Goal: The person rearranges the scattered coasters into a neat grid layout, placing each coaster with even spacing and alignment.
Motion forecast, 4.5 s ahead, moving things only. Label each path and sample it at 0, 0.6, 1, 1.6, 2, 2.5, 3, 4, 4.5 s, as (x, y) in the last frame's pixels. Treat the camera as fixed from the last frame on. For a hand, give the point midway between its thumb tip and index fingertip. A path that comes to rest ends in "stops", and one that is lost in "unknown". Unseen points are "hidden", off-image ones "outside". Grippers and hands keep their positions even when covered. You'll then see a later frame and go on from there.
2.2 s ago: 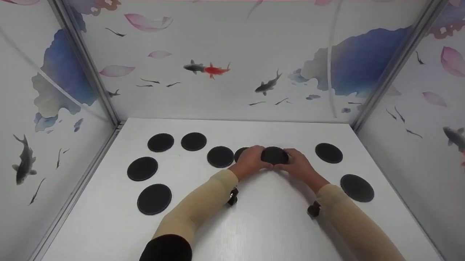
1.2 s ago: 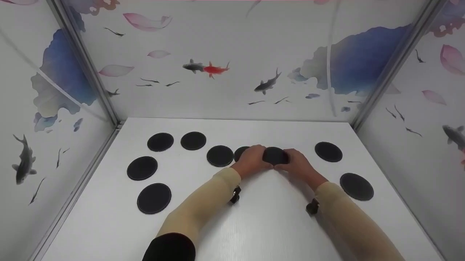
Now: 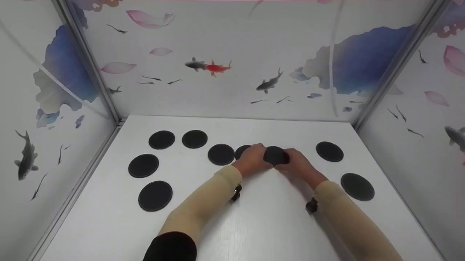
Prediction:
left hand: (272, 161) (270, 160) (269, 160) (281, 162) (301, 167) (323, 174) (332, 176) (346, 180) (347, 183)
right hand: (281, 161) (281, 160) (282, 159) (293, 159) (315, 162) (344, 172) (358, 183) (360, 188) (361, 188)

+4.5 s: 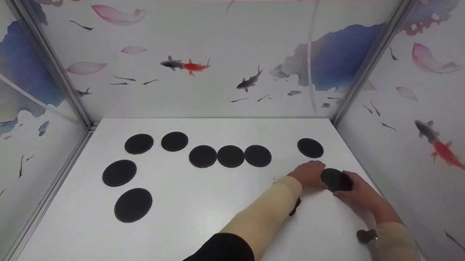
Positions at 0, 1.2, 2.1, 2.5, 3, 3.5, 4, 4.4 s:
black round coaster: (337, 181) (327, 176) (300, 172) (291, 172) (278, 173) (268, 176) (264, 177) (263, 178)
left hand: (328, 178) (322, 179) (297, 174) (287, 173) (274, 175) (264, 176) (260, 179) (259, 182)
right hand: (341, 182) (331, 178) (305, 173) (295, 174) (283, 175) (273, 176) (268, 178) (266, 179)

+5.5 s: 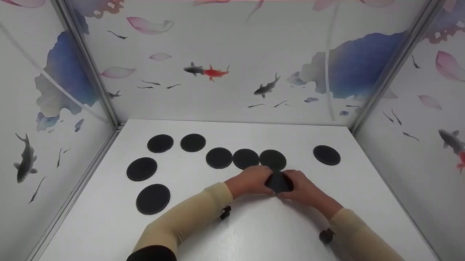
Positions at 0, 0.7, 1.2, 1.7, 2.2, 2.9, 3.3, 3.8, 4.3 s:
left hand: (275, 186) (275, 185) (275, 185) (262, 175) (226, 171) (173, 180) (164, 194) (165, 198) (163, 198)
right hand: (282, 184) (282, 185) (283, 184) (279, 173) stops

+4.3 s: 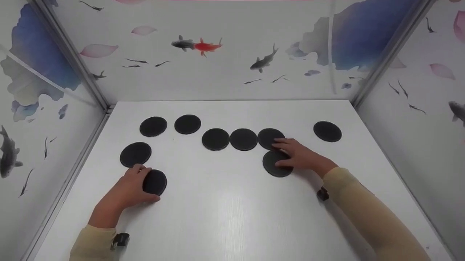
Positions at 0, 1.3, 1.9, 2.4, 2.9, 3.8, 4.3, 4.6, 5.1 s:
black round coaster: (151, 183) (156, 179) (175, 174) (190, 169) (201, 166) (221, 160) (231, 161) (236, 160) (243, 162)
left hand: (160, 183) (163, 179) (181, 174) (197, 169) (207, 167) (228, 160) (238, 159) (243, 158) (249, 162)

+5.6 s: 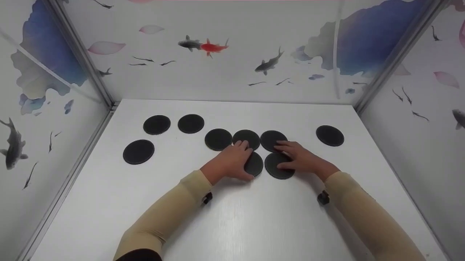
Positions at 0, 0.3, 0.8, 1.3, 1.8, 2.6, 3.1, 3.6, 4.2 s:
left hand: (255, 164) (256, 165) (257, 166) (257, 166) (257, 165) (256, 166) (245, 157) (205, 144) (157, 144)

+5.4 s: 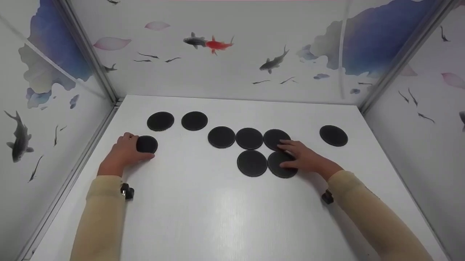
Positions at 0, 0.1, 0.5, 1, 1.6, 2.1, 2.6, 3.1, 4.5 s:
black round coaster: (144, 146) (144, 145) (143, 146) (144, 147) (148, 146) (158, 146) (173, 147) (185, 149) (208, 156)
left hand: (151, 147) (151, 147) (149, 147) (149, 148) (154, 148) (164, 148) (178, 148) (189, 151) (213, 156)

